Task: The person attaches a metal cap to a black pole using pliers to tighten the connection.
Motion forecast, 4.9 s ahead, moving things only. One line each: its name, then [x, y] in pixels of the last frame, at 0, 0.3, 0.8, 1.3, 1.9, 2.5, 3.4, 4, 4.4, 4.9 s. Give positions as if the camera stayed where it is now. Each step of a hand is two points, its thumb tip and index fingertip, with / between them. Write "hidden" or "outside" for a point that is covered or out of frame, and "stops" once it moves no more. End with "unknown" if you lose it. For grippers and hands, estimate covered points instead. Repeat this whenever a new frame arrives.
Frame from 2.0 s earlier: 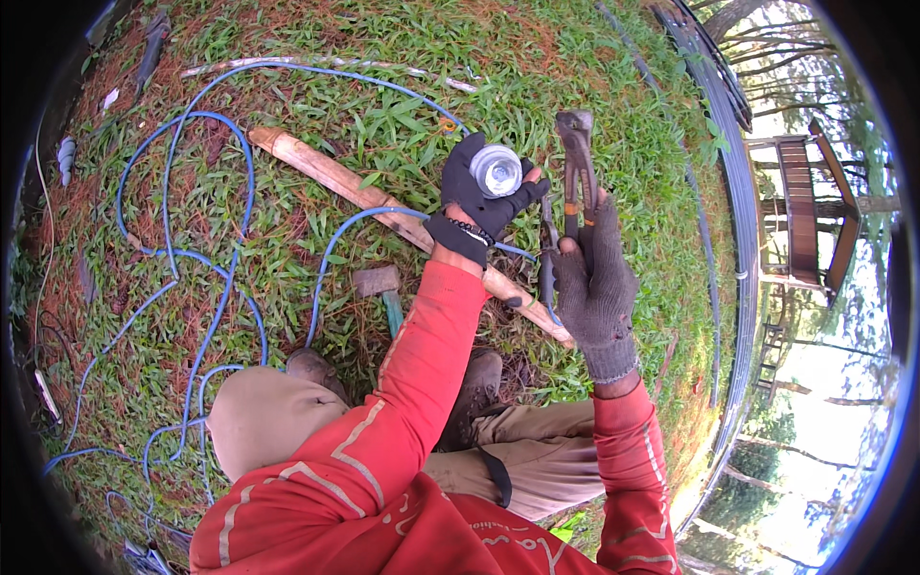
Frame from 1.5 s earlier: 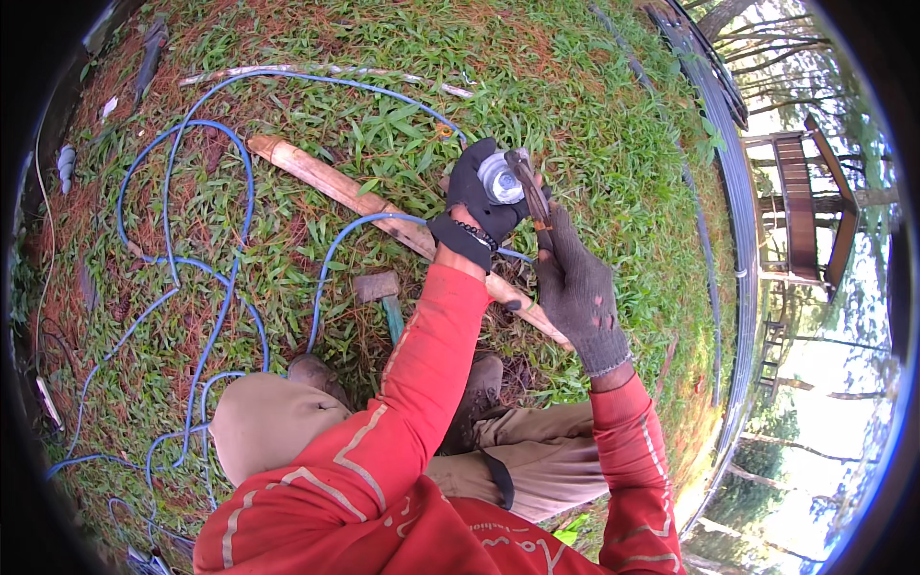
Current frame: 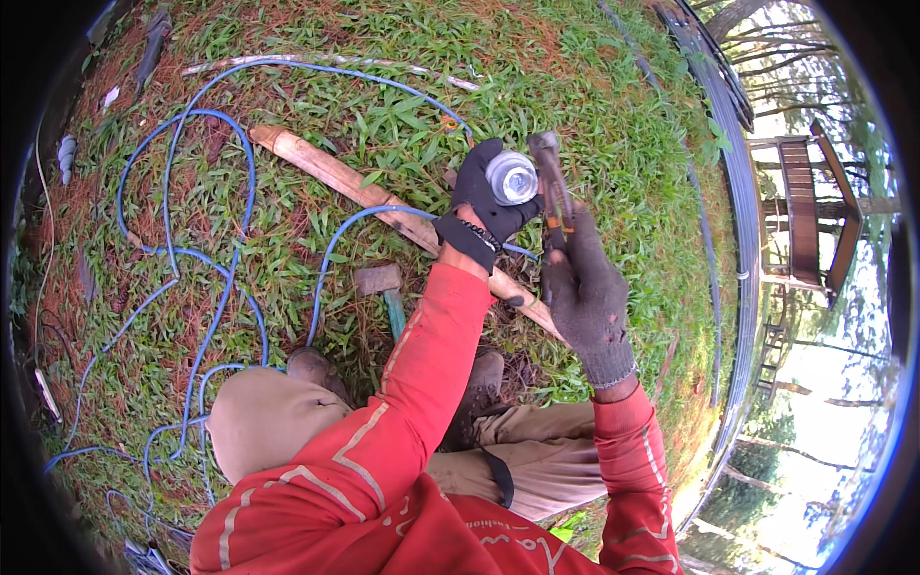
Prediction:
pliers with orange-black handles: [555, 194] [554, 195] [536, 206] [554, 201] [535, 205] [528, 208] [547, 198] [554, 195] [529, 212] [539, 205]
right hand: [554, 255]/[572, 202] [555, 253]/[572, 202] [550, 259]/[560, 211] [559, 254]/[576, 202] [551, 257]/[558, 209] [545, 257]/[550, 207] [556, 254]/[572, 200] [557, 259]/[567, 209] [550, 262]/[549, 218] [552, 257]/[565, 211]

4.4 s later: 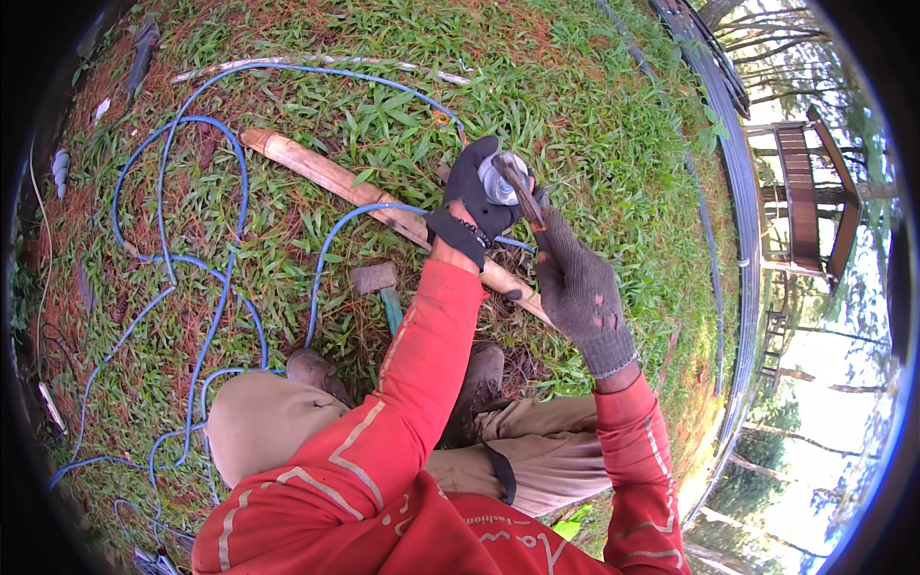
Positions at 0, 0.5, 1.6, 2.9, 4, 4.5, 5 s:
pliers with orange-black handles: [528, 204] [537, 197] [537, 203] [556, 187] [542, 193] [557, 181] [530, 205]
left hand: [488, 139]/[503, 149] [482, 136]/[510, 140] [482, 139]/[503, 144] [531, 181]/[516, 157] [463, 133]/[493, 135] [500, 147]/[509, 152] [515, 161]/[512, 159]
right hand: [549, 254]/[549, 210] [552, 250]/[564, 203] [554, 262]/[556, 211] [563, 255]/[580, 201] [559, 249]/[571, 196] [562, 249]/[584, 193] [550, 257]/[553, 212]

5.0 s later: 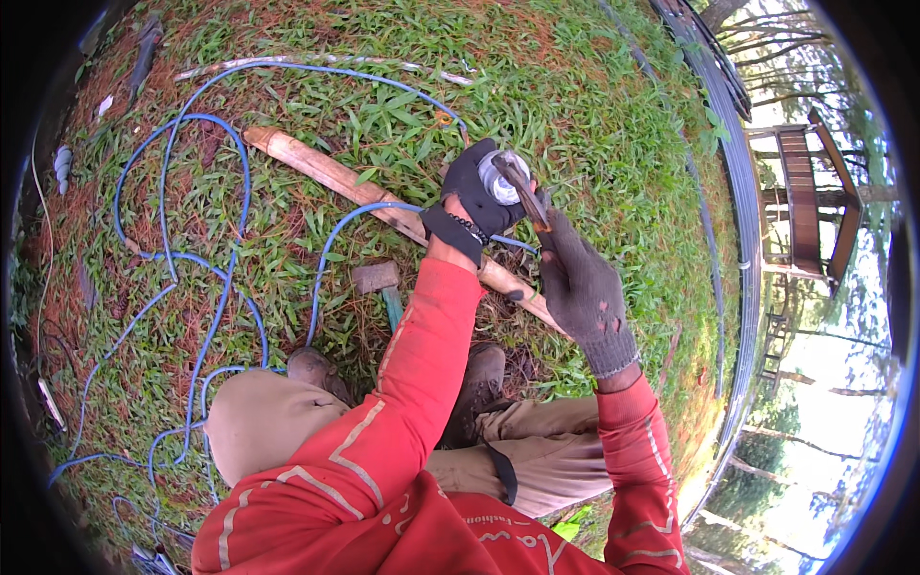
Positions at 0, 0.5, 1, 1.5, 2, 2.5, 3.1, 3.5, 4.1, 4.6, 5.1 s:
pliers with orange-black handles: [530, 204] [537, 196] [571, 189] [542, 196] [544, 206] [552, 272] [510, 287] [500, 295] [496, 297] [483, 312] [486, 313]
silver ornamental metal cap: [500, 177] [501, 174] [503, 182] [503, 182] [479, 170] [455, 148] [470, 153] [478, 159] stops
black metal pole: hidden hidden hidden hidden [461, 321] [456, 301] [460, 289] stops
left hand: [515, 160]/[513, 159] [482, 140]/[503, 145] [482, 141]/[503, 155] [497, 140]/[510, 152] [454, 128]/[482, 142] [464, 135]/[458, 133] [478, 148]/[463, 145] [487, 154]/[472, 148] [477, 154]/[467, 158] stops
right hand: [551, 256]/[554, 211] [555, 255]/[561, 201] [580, 246]/[594, 199] [559, 261]/[567, 204] [569, 258]/[570, 209] [562, 308]/[565, 278] [516, 319]/[521, 294] [506, 324]/[513, 298] [500, 327]/[504, 302] [493, 334]/[493, 315] [495, 333]/[493, 315]

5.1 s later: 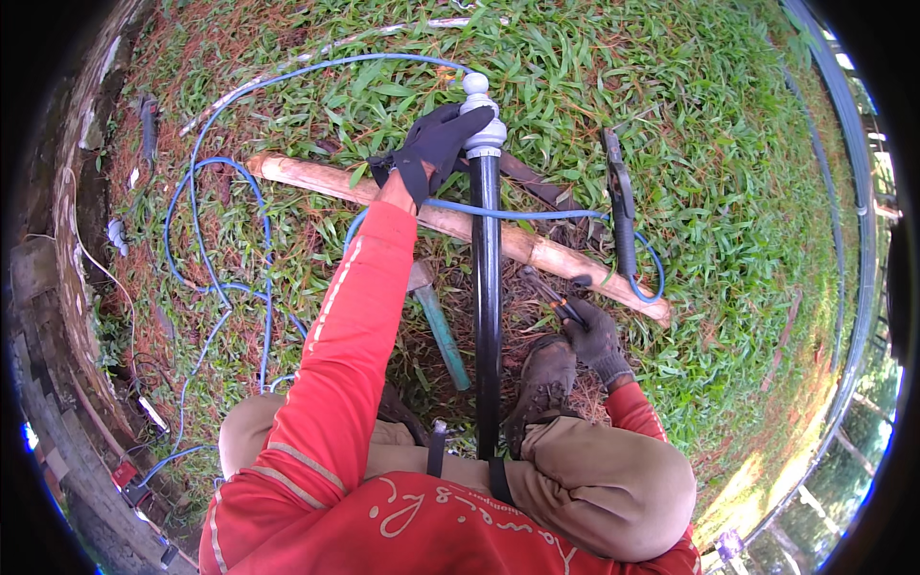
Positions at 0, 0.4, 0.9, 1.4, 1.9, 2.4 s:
black welding electrode holder: [621, 200] [621, 200] [621, 200] [620, 193] [626, 187] [742, 205]
blue welding cable: [354, 224] [354, 224] [354, 224] [354, 224] [408, 203] [364, 281]
left hand: [489, 110]/[492, 114] [490, 109]/[493, 113] [493, 108]/[497, 114] [491, 113]/[480, 116] [440, 216]/[421, 198] [365, 285]/[356, 274]
right hand: [568, 322]/[567, 299] [567, 321]/[566, 301] [579, 306]/[595, 275] [604, 247]/[631, 227] [615, 234]/[631, 235] [710, 253]/[712, 251]

